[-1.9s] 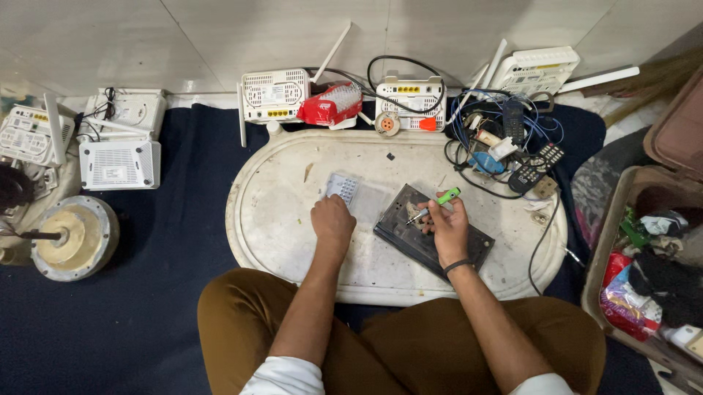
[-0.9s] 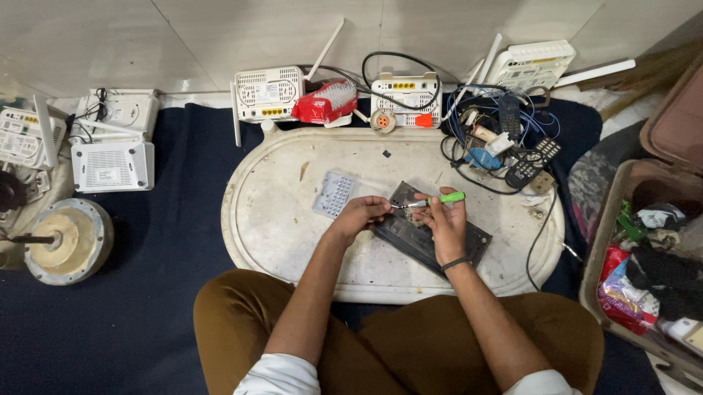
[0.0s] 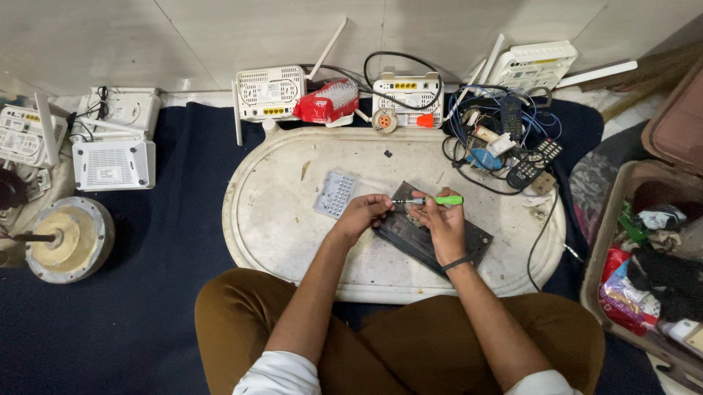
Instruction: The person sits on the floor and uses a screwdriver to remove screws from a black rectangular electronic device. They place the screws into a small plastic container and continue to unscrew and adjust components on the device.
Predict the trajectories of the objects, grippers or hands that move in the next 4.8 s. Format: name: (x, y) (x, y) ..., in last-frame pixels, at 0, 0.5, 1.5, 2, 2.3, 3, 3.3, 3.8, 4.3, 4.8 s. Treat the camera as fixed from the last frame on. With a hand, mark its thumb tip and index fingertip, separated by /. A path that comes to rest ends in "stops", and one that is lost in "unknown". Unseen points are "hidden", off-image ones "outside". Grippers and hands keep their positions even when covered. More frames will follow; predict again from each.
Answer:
green-handled screwdriver: (436, 201) (428, 200) (415, 212) (407, 213) (405, 216) (403, 214) (402, 214) (410, 209) stops
clear plastic screwdriver bit case: (343, 196) (343, 196) (343, 196) (343, 196) (343, 196) (343, 196) (343, 196) (343, 196) (341, 192) (336, 184)
left hand: (390, 204)/(392, 206) (378, 206)/(379, 202) (382, 222)/(382, 208) (383, 221)/(383, 208) (382, 221)/(382, 208) (394, 226)/(402, 213) (397, 228)/(400, 222) (367, 227)/(375, 205) (364, 228)/(378, 195) (345, 197)/(344, 180)
right hand: (430, 200)/(436, 195) (416, 205)/(422, 198) (406, 217)/(407, 204) (398, 220)/(403, 211) (396, 222)/(400, 217) (398, 223)/(395, 217) (398, 226)/(397, 214) (402, 217)/(399, 210) (408, 214)/(420, 184) (404, 214)/(408, 200)

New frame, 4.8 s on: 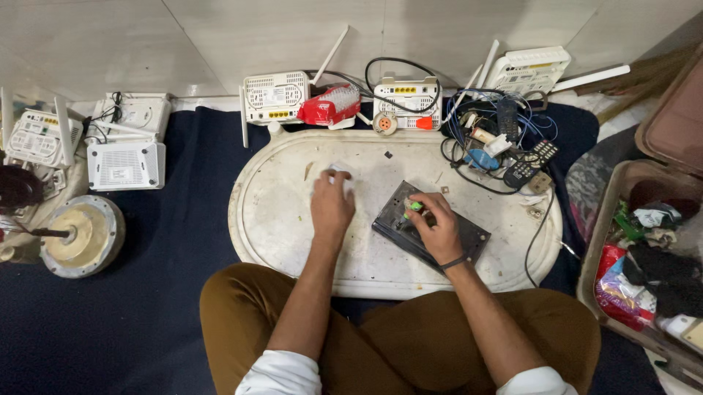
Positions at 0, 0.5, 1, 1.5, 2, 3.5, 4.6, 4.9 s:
green-handled screwdriver: (413, 208) (414, 210) (410, 212) (407, 212) (416, 210) (427, 200) stops
left hand: (349, 194)/(348, 178) (341, 201)/(320, 166) (394, 227)/(406, 208) (402, 230)/(400, 217) (400, 228)/(406, 215) (397, 230)/(392, 223) (401, 222)/(390, 215) (392, 242)/(387, 233)
right hand: (408, 211)/(411, 197) (405, 216)/(414, 203) (408, 215)/(409, 201) (408, 214)/(411, 195) (408, 213)/(411, 186) (425, 203)/(429, 176) stops

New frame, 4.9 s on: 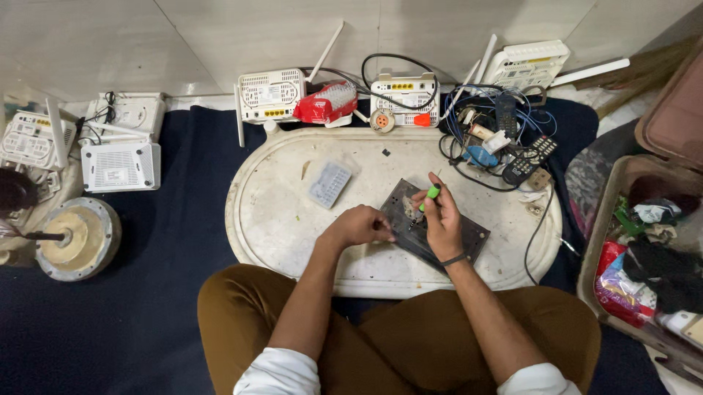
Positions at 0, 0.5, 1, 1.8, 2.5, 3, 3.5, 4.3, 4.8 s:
green-handled screwdriver: (428, 196) (429, 197) (428, 197) (446, 198) (442, 200) (423, 206) (416, 210) (406, 219) (403, 221)
black rectangular electronic device: (429, 228) (431, 228) (431, 227) (418, 206) (407, 209) stops
left hand: (391, 242)/(385, 234) (381, 232)/(363, 236) (394, 219)/(383, 234) (396, 214)/(395, 223) (383, 213)/(375, 207) (390, 215)/(378, 208) (389, 214)/(378, 208) (387, 214)/(378, 204) (395, 236)/(403, 231)
right hand: (425, 199)/(429, 175) (425, 200)/(430, 175) (425, 199)/(430, 176) (444, 198)/(448, 191) (428, 198)/(426, 194) (409, 207)/(409, 209) (402, 213)/(407, 214) (393, 228)/(386, 209) (393, 230)/(399, 217)

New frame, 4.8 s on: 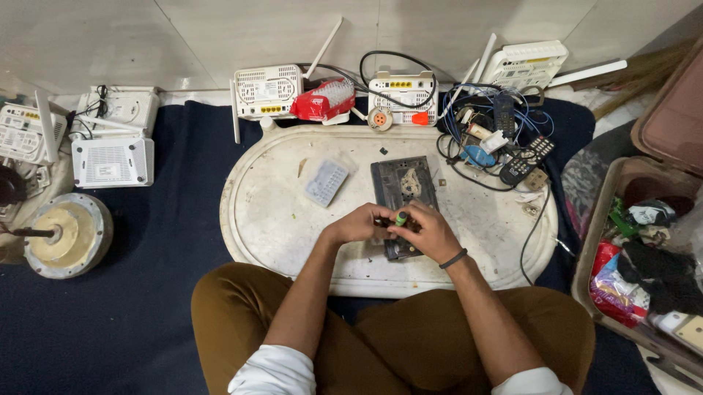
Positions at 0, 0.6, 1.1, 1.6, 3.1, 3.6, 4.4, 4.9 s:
green-handled screwdriver: (400, 221) (402, 220) (401, 219) (400, 217) (397, 215) (398, 214) (398, 211) (413, 198)
left hand: (392, 236)/(400, 230) (394, 233)/(397, 229) (396, 231)/(404, 221) (401, 234)/(394, 226) (397, 239)/(400, 228) (397, 235)/(403, 222) (388, 241)/(391, 231) (378, 241)/(381, 238)
right hand: (390, 230)/(396, 217) (392, 232)/(393, 217) (398, 229)/(390, 218) (398, 226)/(394, 204) (395, 227)/(394, 202) (398, 223)/(398, 199) (399, 219)/(395, 199) (411, 207)/(408, 193)

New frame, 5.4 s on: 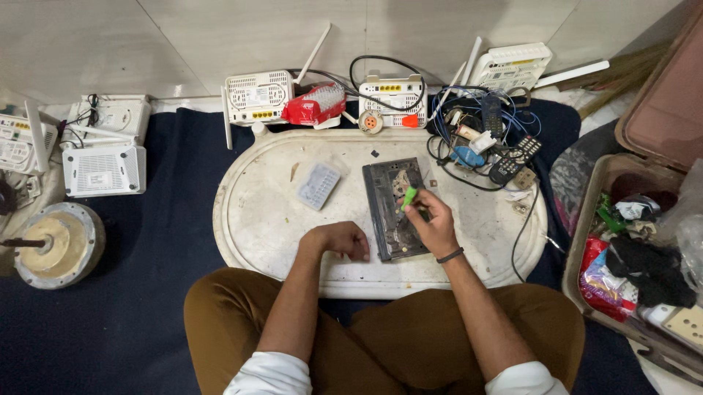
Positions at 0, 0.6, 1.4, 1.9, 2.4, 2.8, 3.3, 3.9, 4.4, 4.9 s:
green-handled screwdriver: (408, 200) (430, 203) (426, 192) (419, 195) (421, 196) (419, 196) (408, 201) (435, 188) (445, 191) (445, 194)
black rectangular electronic device: (399, 210) (399, 209) (389, 188) (392, 183) (394, 185) (396, 196) (387, 196) (402, 195) (396, 194) (396, 195)
left hand: (359, 259)/(365, 257) (376, 212)/(368, 224) (358, 194)/(370, 195) (367, 201)/(382, 199) (373, 200)/(389, 199) (380, 207)/(386, 203) (375, 200)/(376, 190) (394, 200)/(384, 166) (389, 207)/(402, 197) (392, 211)/(405, 204)
right hand: (406, 207)/(405, 188) (416, 209)/(430, 201) (412, 205)/(412, 188) (405, 211)/(407, 186) (404, 210)/(407, 188) (405, 211)/(411, 184) (397, 216)/(400, 191) (432, 194)/(423, 186) (444, 190)/(433, 187) (437, 196)/(433, 193)

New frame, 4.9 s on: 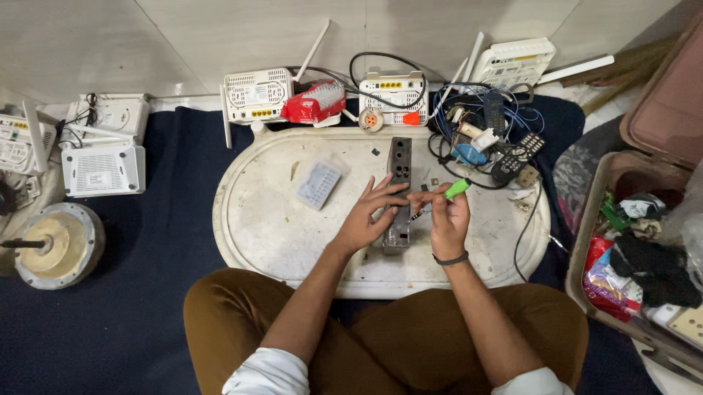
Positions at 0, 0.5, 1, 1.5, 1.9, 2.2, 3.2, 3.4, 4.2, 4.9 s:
green-handled screwdriver: (448, 194) (439, 199) (423, 208) (436, 204) (436, 203) (434, 206) (428, 203) (428, 203) (424, 199) (430, 194)
left hand: (394, 211)/(407, 204) (391, 212)/(405, 205) (397, 213)/(409, 205) (395, 216)/(409, 204) (396, 215)/(408, 205) (394, 213)/(407, 206) (392, 213)/(407, 204) (390, 214)/(407, 201) (408, 222)/(414, 215) (407, 221)/(410, 218)
right hand: (440, 196)/(436, 193) (426, 203)/(425, 200) (411, 212)/(414, 207) (414, 207)/(414, 205) (413, 207)/(411, 205) (412, 210)/(408, 206) (408, 208)/(398, 201) (410, 208)/(398, 200) (409, 208)/(409, 196) (416, 202)/(423, 176)

